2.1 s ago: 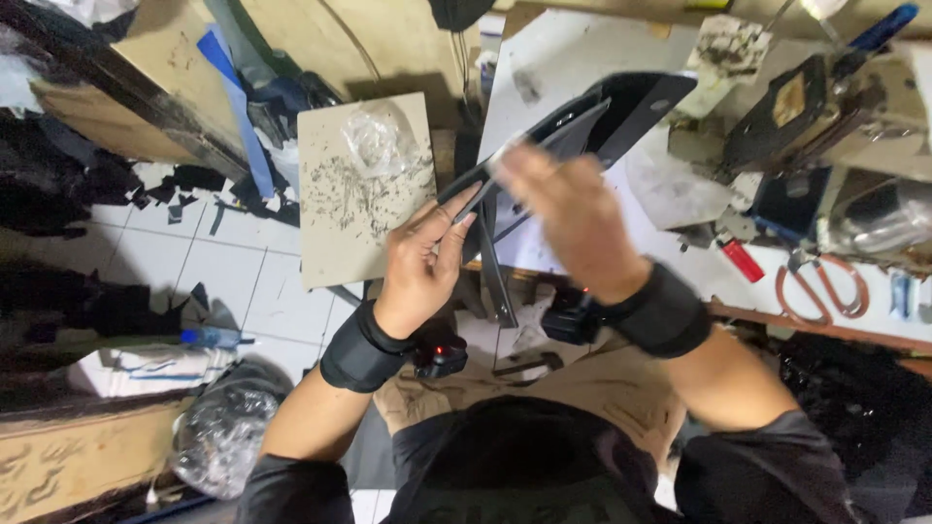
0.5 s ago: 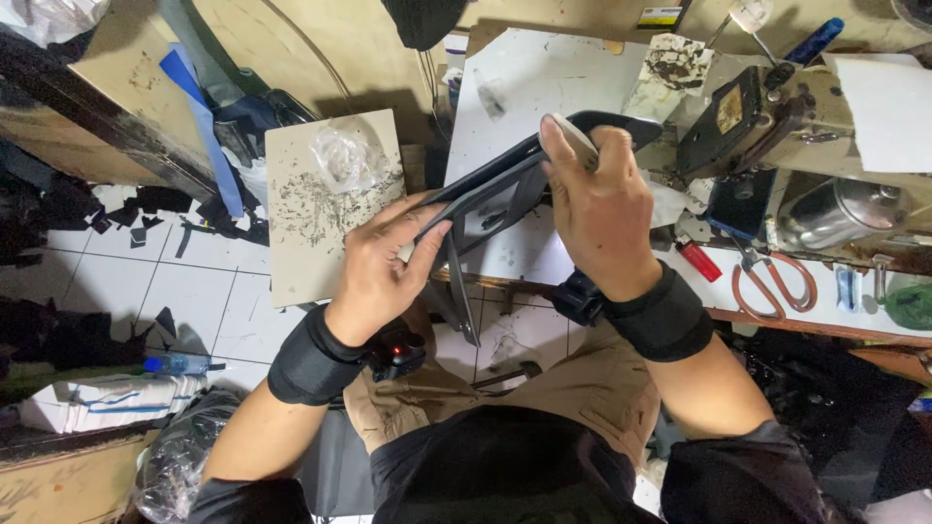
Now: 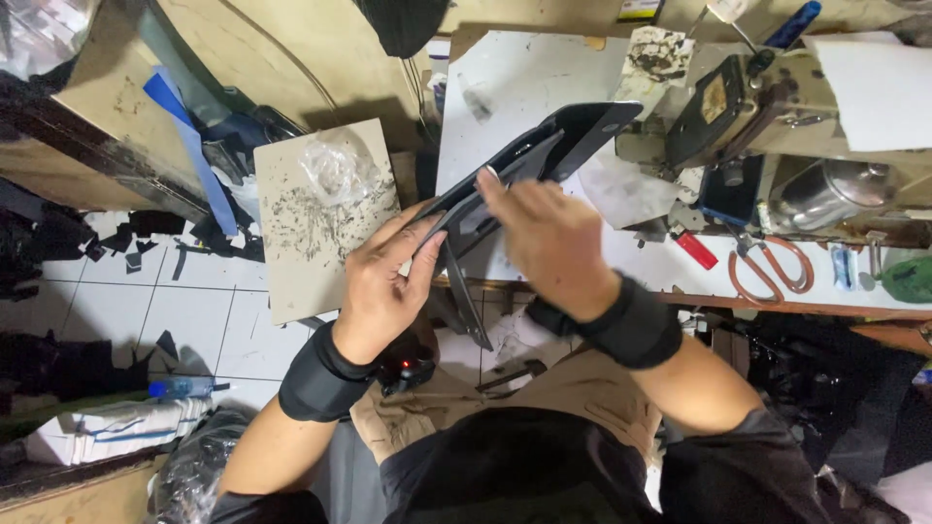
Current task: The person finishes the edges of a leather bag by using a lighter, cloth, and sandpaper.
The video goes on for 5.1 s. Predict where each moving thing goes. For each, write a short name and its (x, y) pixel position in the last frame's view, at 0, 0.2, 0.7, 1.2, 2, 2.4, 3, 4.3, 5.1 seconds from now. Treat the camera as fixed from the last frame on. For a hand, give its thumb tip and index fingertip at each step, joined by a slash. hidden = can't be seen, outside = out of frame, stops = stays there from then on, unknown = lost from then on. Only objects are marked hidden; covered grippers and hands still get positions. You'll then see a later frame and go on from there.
black leather bag: (502, 172) (498, 187) (496, 187) (484, 192) (504, 163) (486, 190) (477, 204) (495, 193) (489, 184)
small piece of sandpaper: (491, 176) (520, 149) (547, 122) (494, 156) (472, 169) (504, 144) (514, 162) (536, 150) (517, 144)
left hand: (439, 238)/(441, 213) (439, 235)/(441, 211) (426, 236)/(426, 213) (423, 231)/(421, 212) (426, 234)/(426, 212) (428, 229)/(428, 208) (422, 226)/(425, 208) (414, 221)/(414, 202) (427, 217)/(427, 199)
right hand: (527, 184)/(503, 153) (527, 178)/(521, 149) (571, 149)/(547, 123) (509, 167)/(505, 152) (498, 177)/(494, 156) (504, 178)/(487, 163) (519, 177)/(495, 171) (564, 172)/(550, 151) (519, 170)/(510, 147)

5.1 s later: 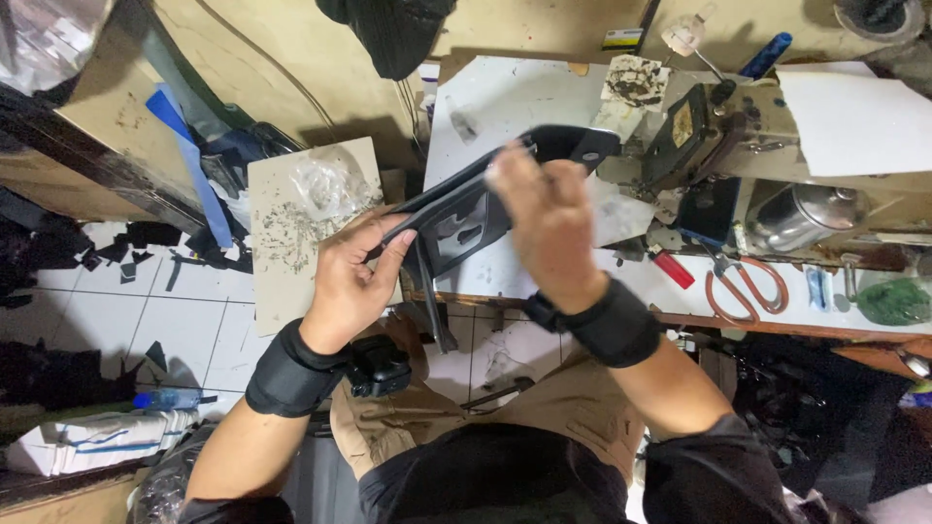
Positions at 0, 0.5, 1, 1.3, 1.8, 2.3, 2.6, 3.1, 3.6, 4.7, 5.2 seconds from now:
black leather bag: (469, 207) (469, 201) (469, 209) (472, 207) (496, 181) (487, 196) (486, 194) (496, 190) (482, 200) (503, 233) (419, 118)
small piece of sandpaper: (497, 169) (525, 142) (538, 160) (477, 174) (476, 206) (442, 252) (436, 253) (457, 250) (538, 167) (535, 201) (590, 157)
left hand: (409, 238)/(410, 220) (415, 244)/(413, 221) (416, 247)/(416, 227) (422, 246)/(421, 226) (424, 248)/(421, 225) (431, 264)/(432, 234) (429, 266)/(437, 237) (431, 262)/(435, 248) (442, 265)/(442, 236) (491, 139)/(491, 123) (407, 78)/(394, 66)
right hand: (499, 193)/(490, 172) (520, 177)/(501, 159) (534, 185)/(519, 144) (513, 187)/(496, 154) (494, 194)/(475, 167) (460, 249)/(423, 232) (463, 254)/(423, 239) (479, 259)/(428, 252) (551, 201)/(520, 174) (563, 213)/(535, 188) (604, 175)/(589, 143)

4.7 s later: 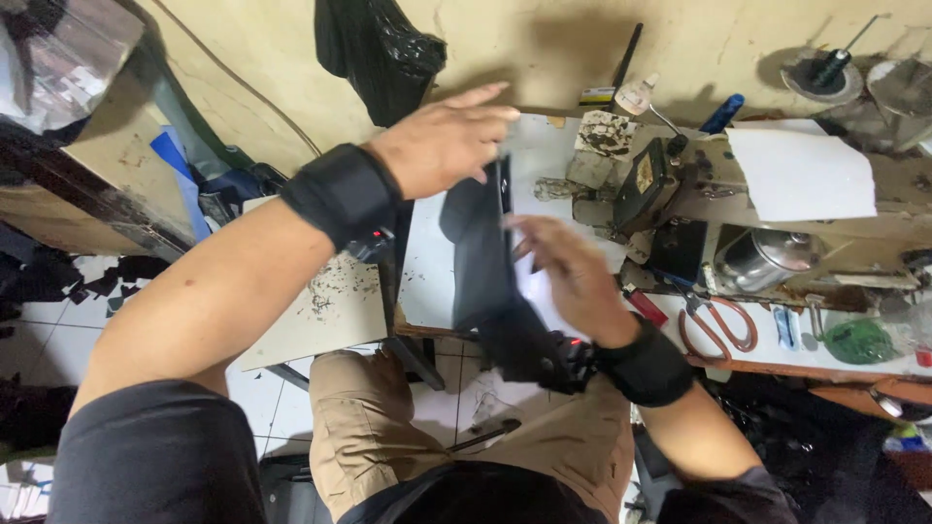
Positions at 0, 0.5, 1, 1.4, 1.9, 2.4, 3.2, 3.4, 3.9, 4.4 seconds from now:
black leather bag: (488, 262) (414, 158) (445, 190) (447, 228) (454, 238) (447, 238) (446, 236) (446, 225) (446, 204) (439, 210)
small piece of sandpaper: (515, 233) (564, 195) (537, 141) (531, 146) (533, 147) (534, 141) (530, 137) (517, 121) (489, 173) (480, 185)
left hand: (479, 179)/(479, 165) (405, 125)/(394, 114) (388, 157)/(370, 162) (384, 245)/(367, 242) (388, 303)/(389, 303) (409, 317)/(407, 285) (382, 262)/(364, 252) (389, 254)/(387, 239) (417, 264)/(415, 251) (412, 274)/(411, 257)
right hand: (542, 244)/(515, 221) (576, 212)/(563, 184) (540, 161)/(531, 132) (532, 165)/(525, 142) (533, 162)/(520, 139) (534, 155)/(521, 133) (530, 153)/(519, 131) (521, 140)/(511, 118) (509, 209)/(485, 181) (492, 216)/(468, 199)

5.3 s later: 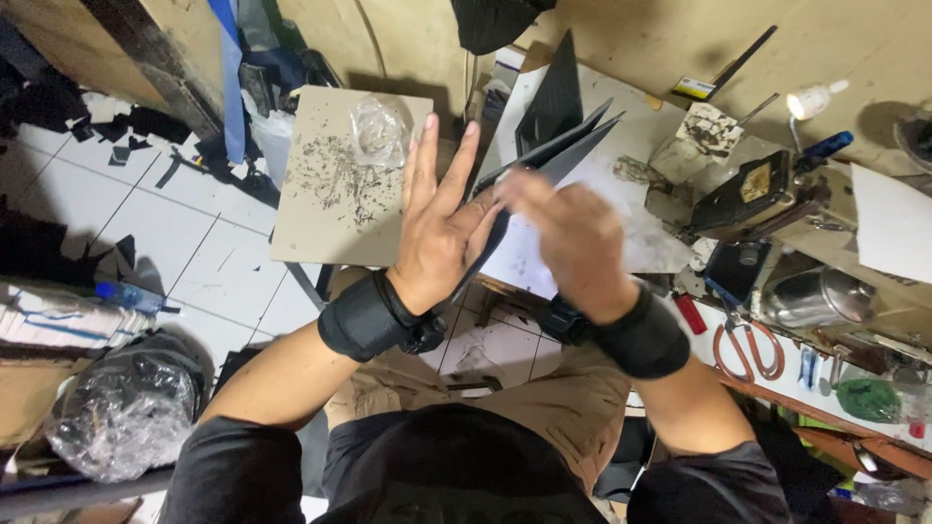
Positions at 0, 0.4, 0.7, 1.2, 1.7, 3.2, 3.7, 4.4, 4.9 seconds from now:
black leather bag: (550, 148) (545, 159) (546, 167) (546, 162) (554, 151) (552, 170) (556, 158) (554, 162) (547, 165)
small piece of sandpaper: (505, 183) (542, 161) (564, 151) (552, 153) (532, 162) (526, 201) (508, 188) (511, 194) (533, 178)
left hand: (499, 207)/(495, 198) (500, 207)/(497, 194) (503, 215)/(505, 200) (496, 209)/(490, 199) (494, 210)/(492, 202) (507, 261)/(494, 221) (506, 232)/(485, 212) (499, 228)/(483, 217) (499, 224)/(484, 210)
right hand: (555, 187)/(525, 174) (571, 197)/(538, 171) (577, 193)/(554, 164) (558, 191)/(532, 176) (544, 196)/(516, 183) (557, 217)/(531, 203) (549, 198)/(517, 194) (552, 201)/(508, 204) (573, 195)/(540, 182)

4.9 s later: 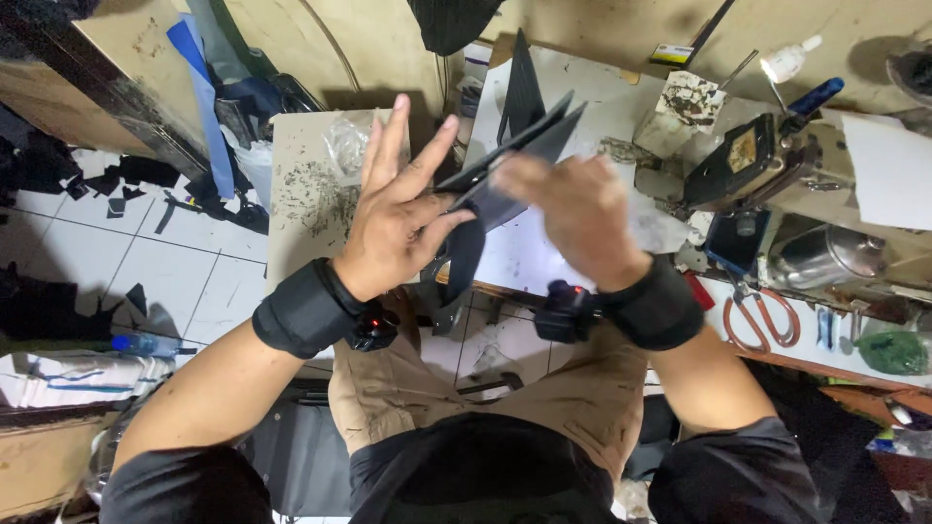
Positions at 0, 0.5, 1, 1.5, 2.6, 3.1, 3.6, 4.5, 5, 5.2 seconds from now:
small piece of sandpaper: (498, 175) (485, 168) (497, 163) (531, 135) (538, 135) (487, 167) (492, 159) (555, 109) (550, 114) (562, 112)
right hand: (543, 186)/(506, 178) (549, 158)/(518, 146) (556, 160)/(521, 148) (569, 147)/(540, 138) (589, 125)/(564, 120) (543, 162)/(518, 146) (553, 156)/(524, 135) (574, 135)/(546, 115) (585, 124)/(561, 110) (586, 132)/(560, 112)

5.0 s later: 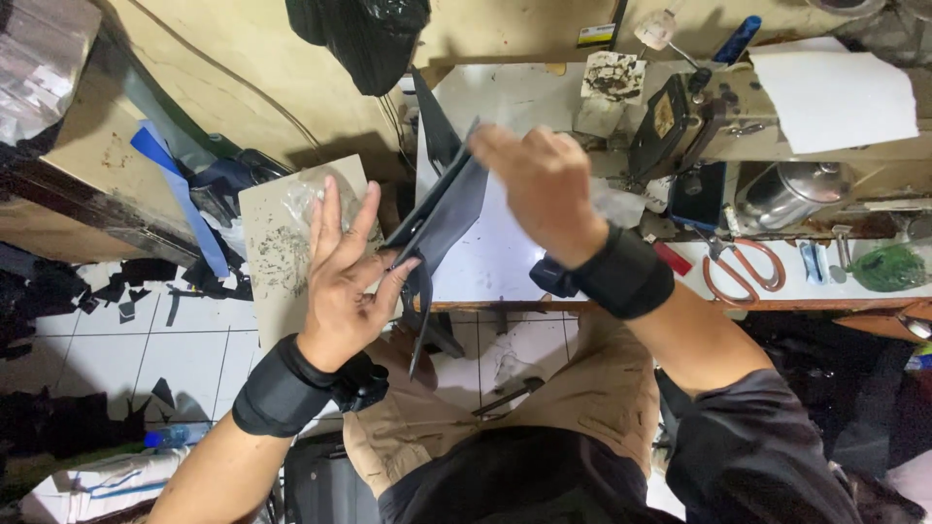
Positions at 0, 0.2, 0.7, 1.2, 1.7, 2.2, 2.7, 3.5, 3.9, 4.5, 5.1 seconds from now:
small piece of sandpaper: (475, 138) (485, 134) (471, 146) (464, 149) (492, 110) (442, 174) (474, 134) (470, 138) (428, 210) (409, 235) (425, 261)
right hand: (510, 140)/(484, 132) (513, 146)/(484, 135) (515, 143)/(482, 136) (512, 146)/(484, 136) (528, 142)/(495, 110) (506, 181)/(458, 157) (507, 168)/(474, 137) (500, 172)/(450, 155) (473, 188)/(436, 180) (431, 236)/(401, 242) (443, 241)/(413, 262)

